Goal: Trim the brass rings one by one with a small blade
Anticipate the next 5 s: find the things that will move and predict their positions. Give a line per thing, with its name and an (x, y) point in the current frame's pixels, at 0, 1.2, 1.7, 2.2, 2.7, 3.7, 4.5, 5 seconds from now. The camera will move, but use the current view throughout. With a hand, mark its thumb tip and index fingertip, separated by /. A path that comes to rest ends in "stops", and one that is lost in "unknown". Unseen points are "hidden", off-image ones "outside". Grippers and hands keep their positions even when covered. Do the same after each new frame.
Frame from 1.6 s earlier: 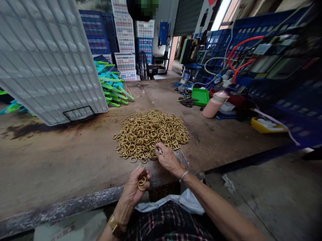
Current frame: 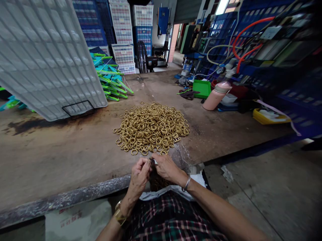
small trimming blade: (154, 161) (160, 149) (161, 152) (159, 153) (158, 153) (152, 163) (160, 163) (162, 157)
brass ring: hidden (150, 155) (155, 162) (151, 159) (151, 160) (150, 162) (159, 184) hidden
left hand: (150, 160)/(149, 167) (150, 159)/(149, 156) (152, 163)/(152, 160) (149, 159)/(149, 162) (151, 160)/(151, 164) (148, 159)/(148, 167) (158, 182)/(156, 191) (156, 180)/(157, 180)
right hand: (158, 164)/(152, 163) (151, 151)/(156, 155) (151, 154)/(154, 159) (151, 153)/(153, 159) (152, 153)/(154, 161) (156, 165)/(151, 164) (165, 167)/(161, 164) (167, 159)/(163, 155)

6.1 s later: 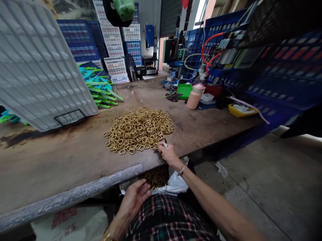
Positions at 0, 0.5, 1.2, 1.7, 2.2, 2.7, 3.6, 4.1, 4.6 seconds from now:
small trimming blade: (166, 143) (158, 151) (147, 159) (149, 157) (150, 155) (148, 154) (145, 161) (146, 154) (145, 156)
brass ring: hidden (149, 156) (141, 156) (142, 158) (142, 159) (142, 159) (141, 159) (136, 158) hidden
left hand: (144, 182)/(144, 181) (144, 156)/(144, 153) (140, 154)/(139, 158) (141, 156)/(140, 154) (140, 156)/(140, 158) (142, 157)/(142, 159) (142, 158)/(141, 162) (137, 159)/(138, 162) (135, 160)/(134, 163)
right hand: (158, 145)/(158, 148) (151, 153)/(152, 156) (146, 161)/(141, 155) (143, 157)/(142, 161) (145, 156)/(143, 158) (143, 154)/(143, 159) (148, 163)/(144, 162) (144, 154)/(144, 159) (140, 157)/(138, 160)

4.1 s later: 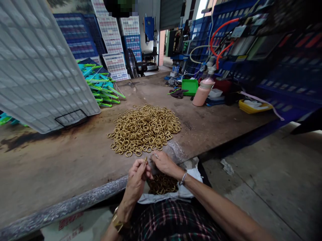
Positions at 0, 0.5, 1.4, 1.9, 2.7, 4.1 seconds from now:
small trimming blade: (154, 156) (154, 159) (155, 160) (156, 158) (153, 166) (158, 150)
left hand: (146, 163)/(147, 166) (144, 164)/(143, 167) (147, 162)/(146, 162) (148, 162)/(148, 166) (149, 164)/(150, 168) (140, 158)/(140, 160)
right hand: (153, 156)/(152, 161) (149, 160)/(147, 163) (150, 160)/(147, 163) (150, 158)/(150, 164) (155, 168)/(151, 168) (151, 151)/(152, 155)

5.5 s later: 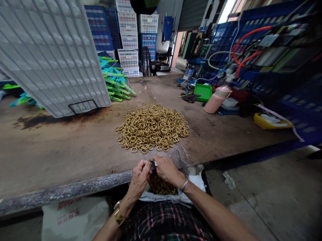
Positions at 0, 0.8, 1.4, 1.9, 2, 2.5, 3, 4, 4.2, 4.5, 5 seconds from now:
small trimming blade: (154, 164) (154, 150) (159, 155) (160, 156) (158, 159) (153, 161) (148, 155) (155, 152) (154, 154) (154, 153) (151, 162)
brass ring: (144, 151) (144, 151) (144, 151) (144, 151) (144, 151) (144, 151) (144, 151) (147, 158) stops
left hand: (150, 162)/(149, 170) (140, 159)/(140, 162) (151, 158)/(150, 161) (151, 159)/(151, 163) (150, 159)/(150, 163) (150, 159)/(150, 166) (144, 163)/(148, 169) (146, 156)/(145, 158) (146, 157)/(145, 160) (147, 158)/(147, 163) (146, 157)/(146, 164)
right hand: (158, 165)/(153, 163) (154, 150)/(152, 150) (152, 156)/(155, 160) (155, 155)/(154, 160) (155, 159)/(153, 162) (156, 164)/(151, 162) (150, 158)/(148, 154) (148, 156)/(150, 159) (147, 155)/(149, 160) (149, 154)/(149, 158) (154, 164)/(149, 162)

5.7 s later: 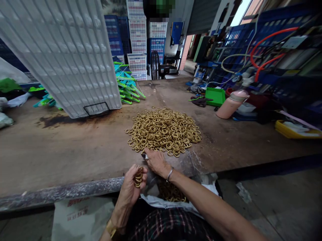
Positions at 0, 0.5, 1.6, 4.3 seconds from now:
small trimming blade: (145, 156) (153, 158) (161, 163) (174, 158)
brass ring: (147, 156) (149, 159) (157, 163) hidden
left hand: (139, 165)/(140, 168) (141, 161)/(141, 163) (155, 162)/(154, 166) (169, 163)/(167, 167)
right hand: (149, 158)/(145, 154) (153, 159)/(150, 157) (160, 164)/(157, 165) (167, 159)/(168, 160)

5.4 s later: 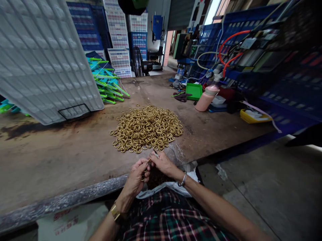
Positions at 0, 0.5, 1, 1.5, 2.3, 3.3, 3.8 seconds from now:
small trimming blade: (156, 155) (154, 160) (152, 165) (174, 187) (177, 156) (171, 151) (166, 161)
brass ring: (149, 161) (150, 160) (150, 164) (153, 192) hidden hidden hidden
brass ring: hidden hidden hidden hidden hidden (163, 155) (159, 165)
left hand: (148, 161)/(148, 164) (148, 161)/(147, 164) (149, 163)/(147, 167) (153, 189)/(150, 192) unknown
right hand: (150, 156)/(151, 163) (152, 160)/(150, 162) (154, 165)/(151, 163) (176, 188)/(170, 186) (175, 157)/(170, 153) (165, 154)/(164, 152) (159, 162)/(159, 165)

